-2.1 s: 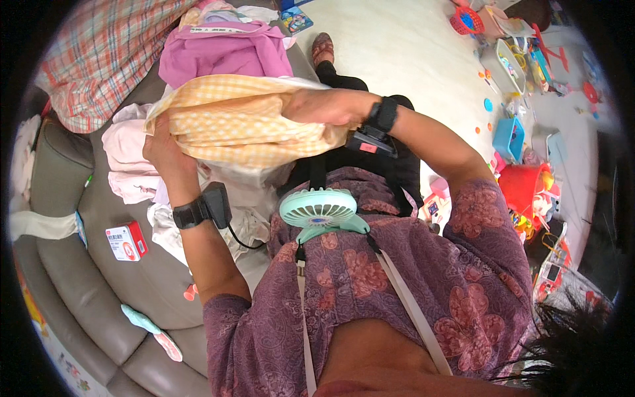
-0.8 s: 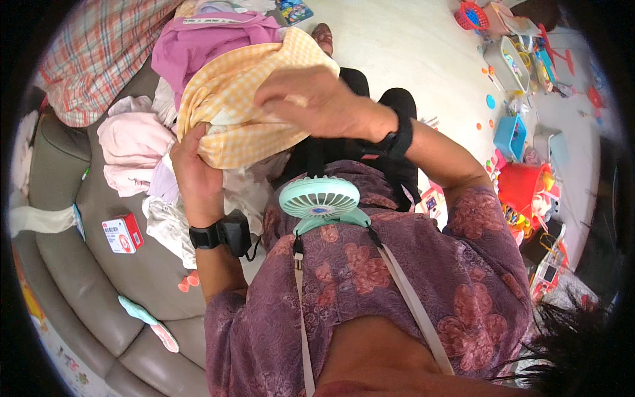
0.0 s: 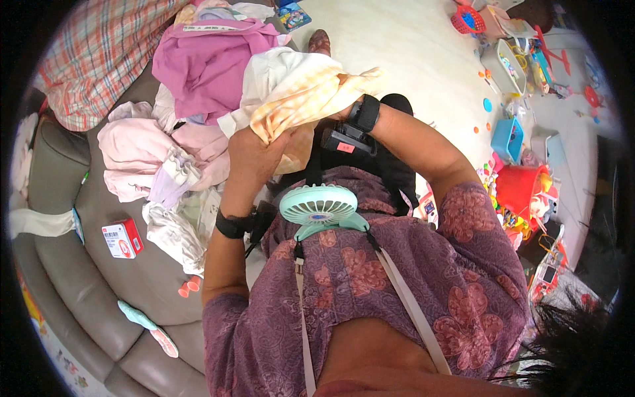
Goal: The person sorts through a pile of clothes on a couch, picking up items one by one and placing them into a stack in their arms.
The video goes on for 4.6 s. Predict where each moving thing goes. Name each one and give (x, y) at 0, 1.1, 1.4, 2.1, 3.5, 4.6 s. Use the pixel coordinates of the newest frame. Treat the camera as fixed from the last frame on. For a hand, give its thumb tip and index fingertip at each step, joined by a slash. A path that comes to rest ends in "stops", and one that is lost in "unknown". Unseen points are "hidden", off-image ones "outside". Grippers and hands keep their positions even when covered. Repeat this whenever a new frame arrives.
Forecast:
yellow checked garment with white collar: (293, 97) (254, 122) (267, 101) (270, 120) (290, 90) (290, 90)
small light purple garment: (171, 182) (171, 182) (171, 182) (173, 179) (198, 145) (188, 151)
left hand: (287, 133)/(275, 114) (192, 126)/(214, 97) (181, 155)/(196, 132) (146, 163)/(143, 183) (167, 172)/(174, 169) (263, 154)/(269, 145)
right hand: (275, 101)/(259, 89) (263, 84)/(257, 93) (363, 17)/outside (307, 116)/(309, 118) (263, 141)/(241, 112) (240, 136)/(232, 111)

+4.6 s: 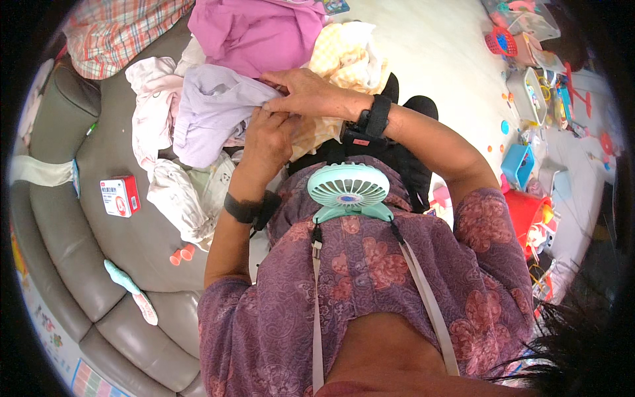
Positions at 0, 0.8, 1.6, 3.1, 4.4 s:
small light purple garment: (213, 109) (226, 110) (142, 104) (142, 95) (142, 95)
pale pink garment: (154, 109) (154, 109) (154, 109) (175, 124) (291, 87)
pink garment with dark print: hidden hidden (226, 116) (215, 98) (215, 98)
left hand: (289, 128)/(297, 120) (179, 125)/(178, 120) (181, 115)/(146, 114) (165, 115)/(164, 118) (273, 114)/(232, 82)
right hand: (269, 105)/(263, 79) (276, 113)/(259, 99) (307, 79)/(298, 68) (296, 94)/(291, 89) (295, 72)/(285, 65)

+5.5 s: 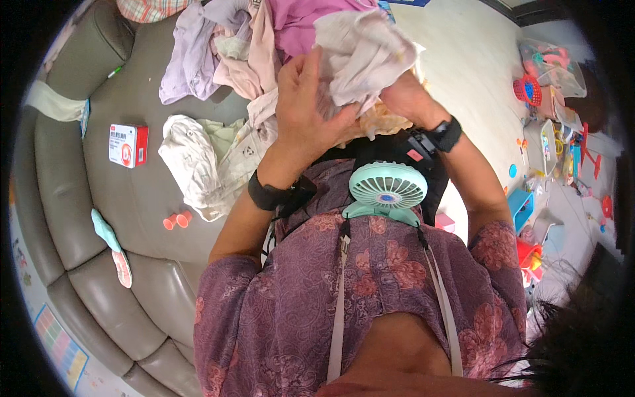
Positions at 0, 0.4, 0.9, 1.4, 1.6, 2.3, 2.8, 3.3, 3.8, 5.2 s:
pale pink garment: (359, 60) (274, 106) (205, 137) stops
pink garment with dark print: (250, 65) (250, 65) (250, 65) (254, 70) (223, 70) (238, 60) stops
magenta garment with white band: (303, 22) (303, 22) (303, 22) (303, 22) (304, 35) (263, 73) (373, 99) (341, 115) (343, 134) (343, 134)
lavender ribbed garment: hidden hidden hidden hidden hidden (347, 13) (347, 13) (325, 27) (304, 28) (346, 101)
cream white garment: hidden hidden hidden hidden outside outside outside outside outside (198, 54)
left hand: (353, 102)/(324, 52) (166, 161)/(165, 130) (131, 178)/(118, 171) (244, 63)/(241, 33) (204, 73)/(194, 53) (243, 64)/(234, 47) (386, 125)/(383, 112) (307, 32)/(296, 12) (272, 47)/(270, 29) (116, 81)/(106, 71)
right hand: (357, 78)/(344, 55) (355, 84)/(338, 67) (362, 71)/(353, 68) (375, 56)/(370, 47) (377, 43)/(377, 32) (315, 111)/(296, 102) (399, 97)/(391, 84) (376, 114)/(369, 104) (404, 88)/(395, 83) (366, 103)/(357, 80)

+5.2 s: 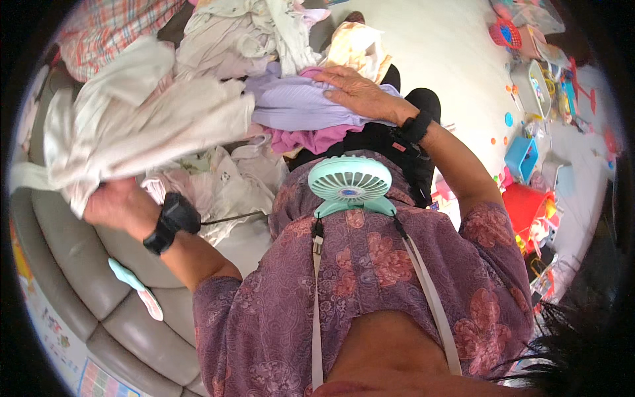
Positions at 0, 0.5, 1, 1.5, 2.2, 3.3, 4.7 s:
cream white garment: (139, 119) (202, 196) (196, 197) (206, 193) (206, 193) hidden hidden
white patterned garment: (283, 30) (283, 30) (283, 30) (283, 30) (258, 21) (195, 190) (187, 192)
left hand: (83, 167)/(73, 160) (155, 212)/(147, 209) (157, 213)/(147, 208) (169, 143)/(152, 130) (248, 35)/(237, 17) (166, 192)/(157, 182) (161, 213)/(154, 210)

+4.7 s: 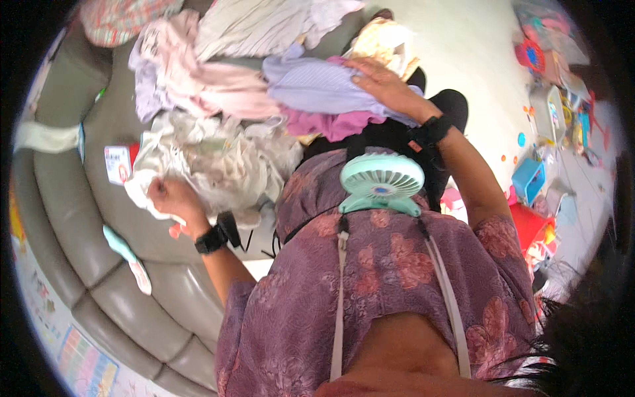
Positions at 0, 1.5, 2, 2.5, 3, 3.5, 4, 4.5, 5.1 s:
lavender ribbed garment: (317, 85) (317, 85) (317, 85) (388, 81) (161, 151) (282, 99) (339, 95) (337, 92) (360, 119)
pinkish white garment: (250, 28) (316, 46) (319, 49) (337, 45) (80, 205) (188, 136) (158, 167) (179, 161) (179, 161)
pale lilac printed shirt: (325, 16) (325, 16) (325, 16) (325, 16) (325, 16) (325, 16) (325, 16) (325, 16) (275, 20)
left hand: (164, 182)/(157, 179) (343, 101)/(347, 92) (313, 112)/(311, 103) (309, 64)/(297, 38) (90, 220)/(76, 222) (124, 139)/(130, 113) (158, 166)/(140, 166) (214, 86)/(181, 64) (229, 36)/(226, 35)
right hand: (355, 80)/(347, 64) (358, 72)/(340, 59) (359, 75)/(348, 64) (333, 101)/(318, 92) (340, 97)/(327, 82) (302, 111)/(282, 66) (390, 70)/(370, 31) (350, 118)/(334, 92) (343, 118)/(327, 89)

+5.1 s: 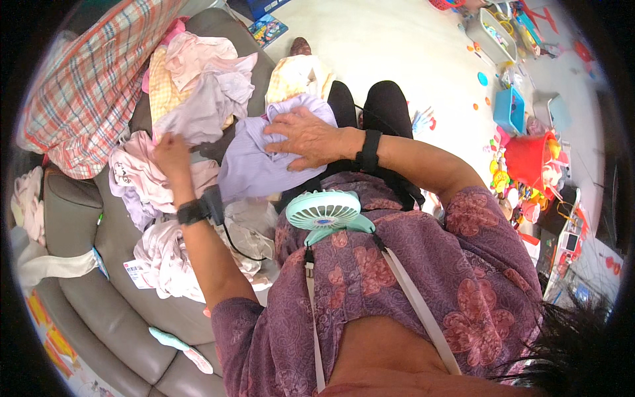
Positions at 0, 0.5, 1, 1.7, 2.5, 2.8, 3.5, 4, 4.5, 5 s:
pale lilac printed shirt: (208, 104) (197, 125) (225, 129) (226, 131) (262, 113) (279, 121) (284, 99) (233, 124) (251, 125) (257, 110)
left hand: (177, 139)/(174, 139) (138, 174)/(142, 148) (247, 140)/(235, 121) (225, 143)/(219, 129) (254, 150)/(244, 133) (274, 183)/(282, 179) (267, 171)/(268, 155) (174, 141)/(191, 112) (190, 137)/(203, 113) (194, 150)/(187, 144)
right hand: (294, 165)/(268, 148) (251, 146)/(234, 107) (245, 107)/(241, 108) (260, 140)/(253, 135) (252, 108)/(237, 93) (278, 85)/(264, 68) (286, 78)/(271, 58) (251, 129)/(245, 130) (258, 107)/(258, 93) (299, 1)/outside

